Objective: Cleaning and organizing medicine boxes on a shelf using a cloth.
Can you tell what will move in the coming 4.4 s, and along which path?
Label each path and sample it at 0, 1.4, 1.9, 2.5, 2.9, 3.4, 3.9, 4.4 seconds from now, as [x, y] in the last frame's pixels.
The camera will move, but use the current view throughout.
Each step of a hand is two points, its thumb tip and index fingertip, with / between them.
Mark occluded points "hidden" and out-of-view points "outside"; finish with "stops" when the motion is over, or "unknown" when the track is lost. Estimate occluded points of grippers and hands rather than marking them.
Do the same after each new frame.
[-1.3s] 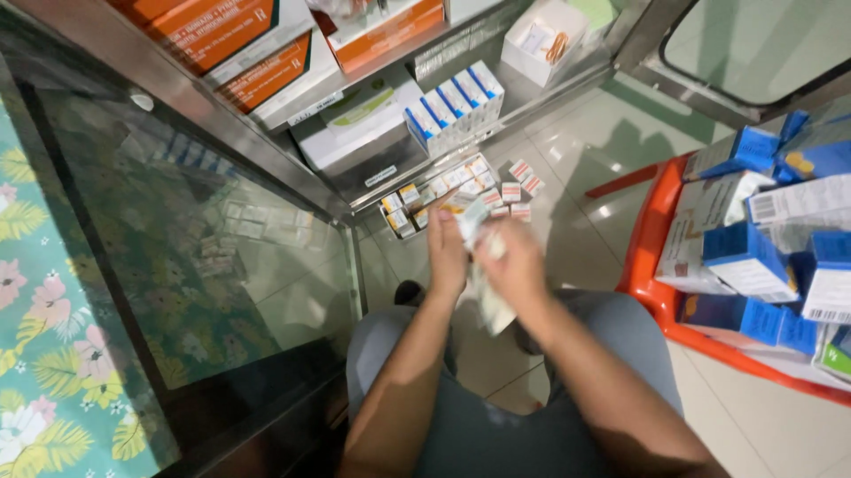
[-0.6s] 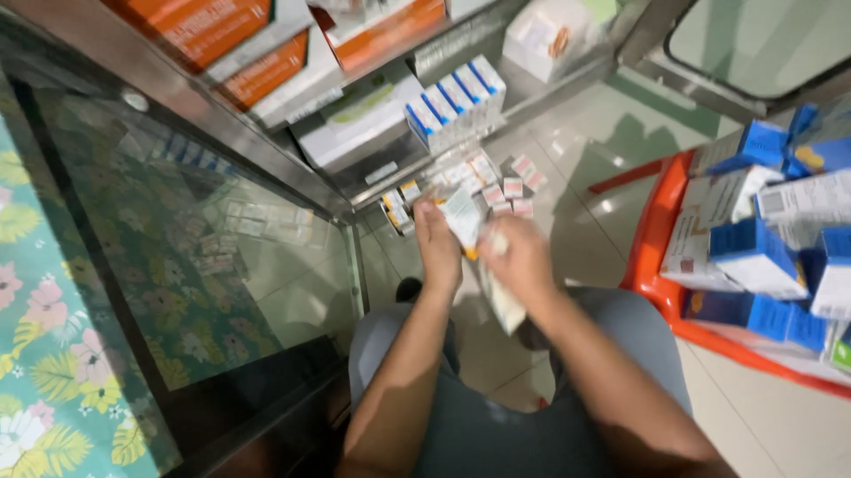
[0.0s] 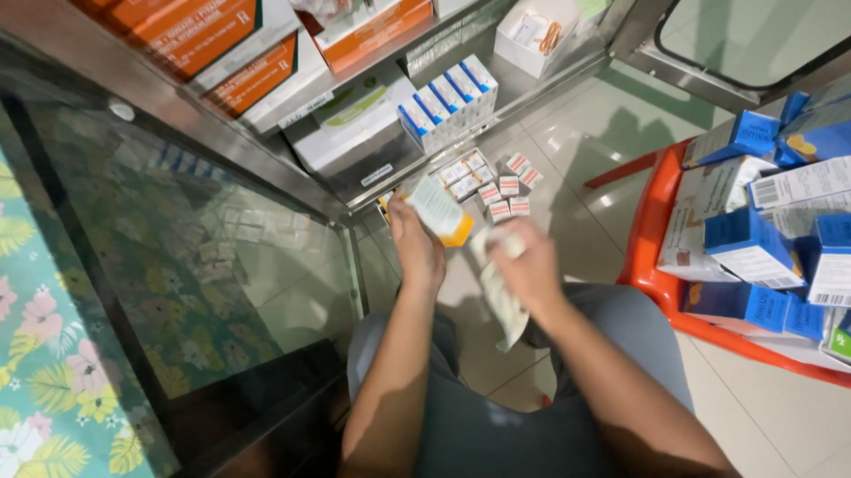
cream cleaning cloth: [501, 292] [479, 311] [497, 270] [505, 293] [487, 301] [499, 279] [500, 272] [489, 290]
white and yellow multivitamin box: [440, 212] [455, 222] [476, 217] [462, 228] [456, 225] [472, 236] [480, 231] [454, 225]
left hand: [394, 203]/[412, 187] [427, 216]/[448, 204] [456, 214]/[465, 206] [430, 201]/[448, 193] [427, 207]/[440, 194] [456, 216]/[467, 219] [476, 214]/[480, 205] [421, 206]/[444, 192]
right hand: [492, 247]/[497, 237] [460, 256]/[465, 249] [489, 218]/[496, 210] [482, 241]/[484, 234] [473, 247]/[479, 236] [490, 220]/[499, 215] [504, 214]/[503, 211] [476, 233]/[480, 228]

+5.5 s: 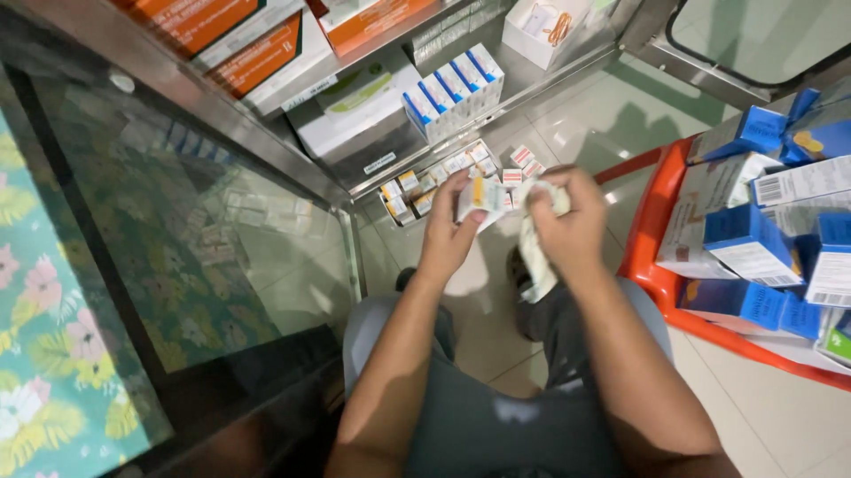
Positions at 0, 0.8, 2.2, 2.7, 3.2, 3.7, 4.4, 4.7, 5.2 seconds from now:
white and yellow multivitamin box: [481, 200] [461, 209] hidden hidden hidden hidden hidden hidden hidden
left hand: [486, 212]/[464, 172] [447, 208]/[454, 186] unknown
right hand: [535, 190]/[539, 183] [510, 200]/[515, 166] unknown

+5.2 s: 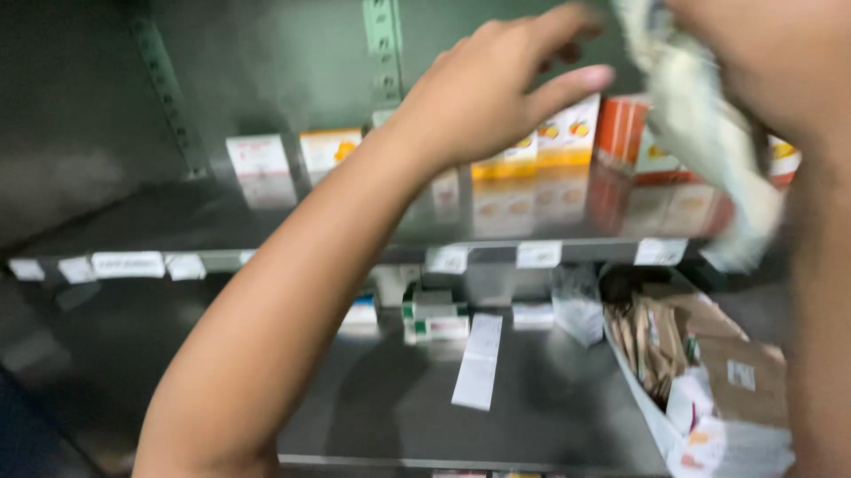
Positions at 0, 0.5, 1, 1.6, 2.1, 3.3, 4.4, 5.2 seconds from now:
cream cleaning cloth: [698, 126] outside outside outside outside outside outside outside
left hand: [603, 78]/[596, 40] outside outside outside outside outside outside outside
right hand: [690, 11]/[706, 30] outside outside outside outside outside outside outside

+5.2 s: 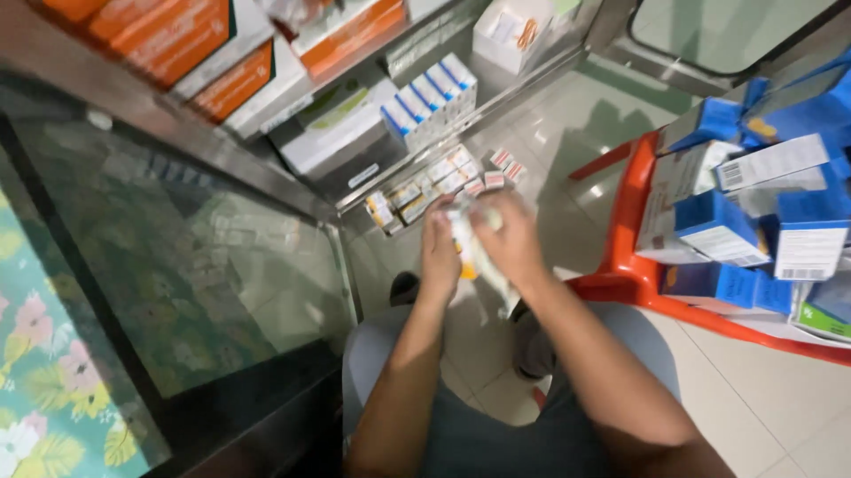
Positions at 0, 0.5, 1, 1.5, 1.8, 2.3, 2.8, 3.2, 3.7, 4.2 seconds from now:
cream cleaning cloth: [493, 266] [501, 280] [503, 294] [507, 288] [509, 294] [521, 283] [512, 306] [512, 301] [517, 294] [508, 298]
white and yellow multivitamin box: [463, 244] [467, 248] [475, 252] [478, 253] [476, 248] [482, 247] [464, 241] [465, 242] [474, 243] [480, 245]
left hand: [436, 212]/[450, 196] [445, 212]/[464, 194] [454, 217]/[469, 200] [453, 219]/[472, 201] [442, 216]/[462, 198] [457, 214]/[481, 198] [436, 210]/[461, 193] [434, 210]/[458, 191] [443, 210]/[471, 191] [461, 214]/[479, 197]
right hand: [471, 211]/[479, 202] [475, 229]/[482, 225] [478, 240]/[485, 234] [488, 233]/[498, 230] [482, 241]/[497, 237] [495, 230]/[502, 225] [483, 268]/[487, 260] [485, 259]/[492, 250] [488, 251]/[496, 239] [479, 251]/[486, 245]

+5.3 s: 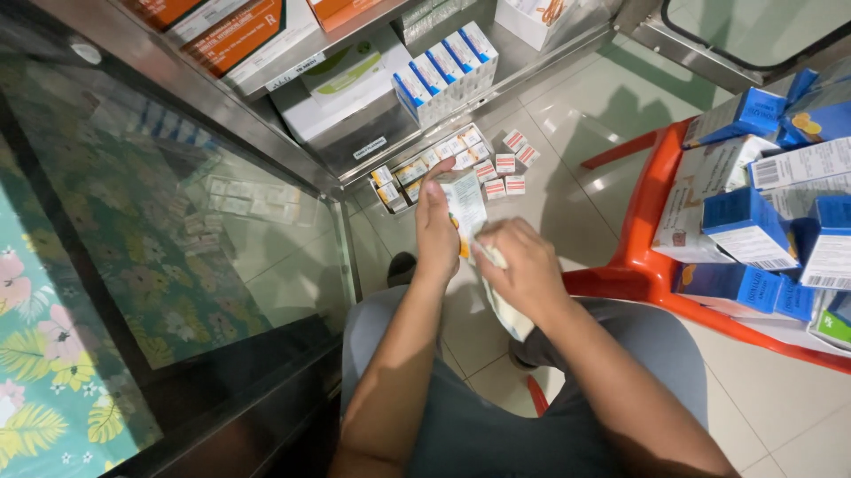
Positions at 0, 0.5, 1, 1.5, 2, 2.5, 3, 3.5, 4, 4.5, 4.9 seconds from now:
cream cleaning cloth: [505, 299] [502, 287] [508, 279] [515, 273] [512, 279] [523, 268] [523, 269] [516, 287] [510, 296] [518, 284] [504, 296]
white and yellow multivitamin box: [464, 212] [466, 214] [475, 221] [487, 225] [486, 225] [494, 228] [491, 224] [480, 216] [473, 213] [477, 211] [461, 213]
left hand: [427, 183]/[452, 161] [434, 183]/[460, 162] [449, 187]/[472, 168] [472, 191]/[486, 169] [464, 188]/[484, 168] [474, 190]/[492, 172] [466, 189]/[489, 169] [454, 184]/[476, 165] [443, 184]/[465, 162] [459, 182]/[459, 163] [432, 176]/[452, 172]
right hand: [472, 251]/[481, 243] [477, 234]/[485, 224] [487, 221]/[498, 217] [498, 208]/[507, 208] [493, 213]/[502, 213] [507, 198]/[518, 199] [508, 204]/[515, 204] [491, 236]/[500, 229] [484, 243]/[492, 235] [502, 225]/[507, 224] [486, 238]/[492, 235]

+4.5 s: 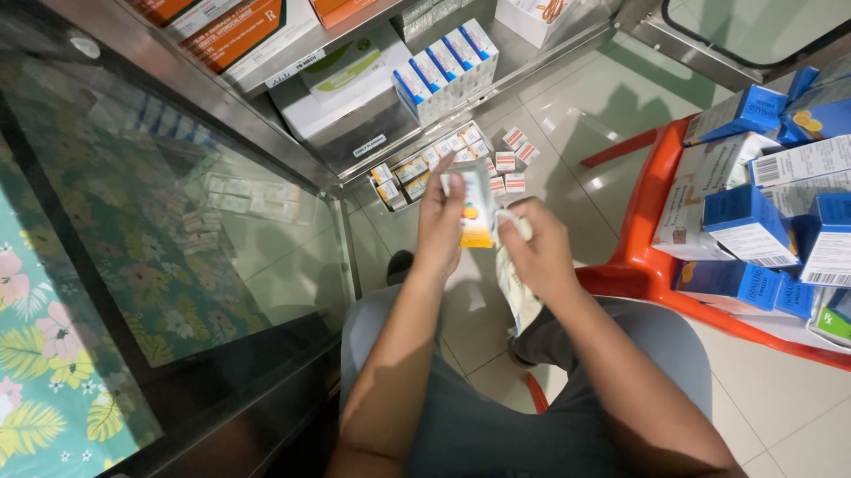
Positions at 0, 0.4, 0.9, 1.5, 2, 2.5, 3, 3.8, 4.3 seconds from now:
cream cleaning cloth: [516, 279] [502, 291] [496, 282] [503, 281] [520, 269] [521, 275] [516, 274] [514, 268] [523, 271]
white and yellow multivitamin box: [475, 206] [458, 208] [460, 205] [473, 205] [486, 209] [486, 213] [493, 207] [487, 218] [486, 217]
left hand: [456, 176]/[456, 157] [429, 170]/[450, 166] [422, 171]/[434, 165] [441, 179]/[479, 178] [457, 179]/[500, 185] [454, 187]/[490, 199] [465, 185]/[497, 199] [459, 183]/[495, 197] [454, 182]/[494, 200]
right hand: [500, 220]/[505, 218] [484, 232]/[490, 230] [477, 234]/[483, 223] [480, 233]/[492, 224] [501, 204]/[508, 202] [499, 217]/[506, 212] [491, 217]/[496, 212] [493, 215]/[505, 200] [493, 219]/[502, 210]

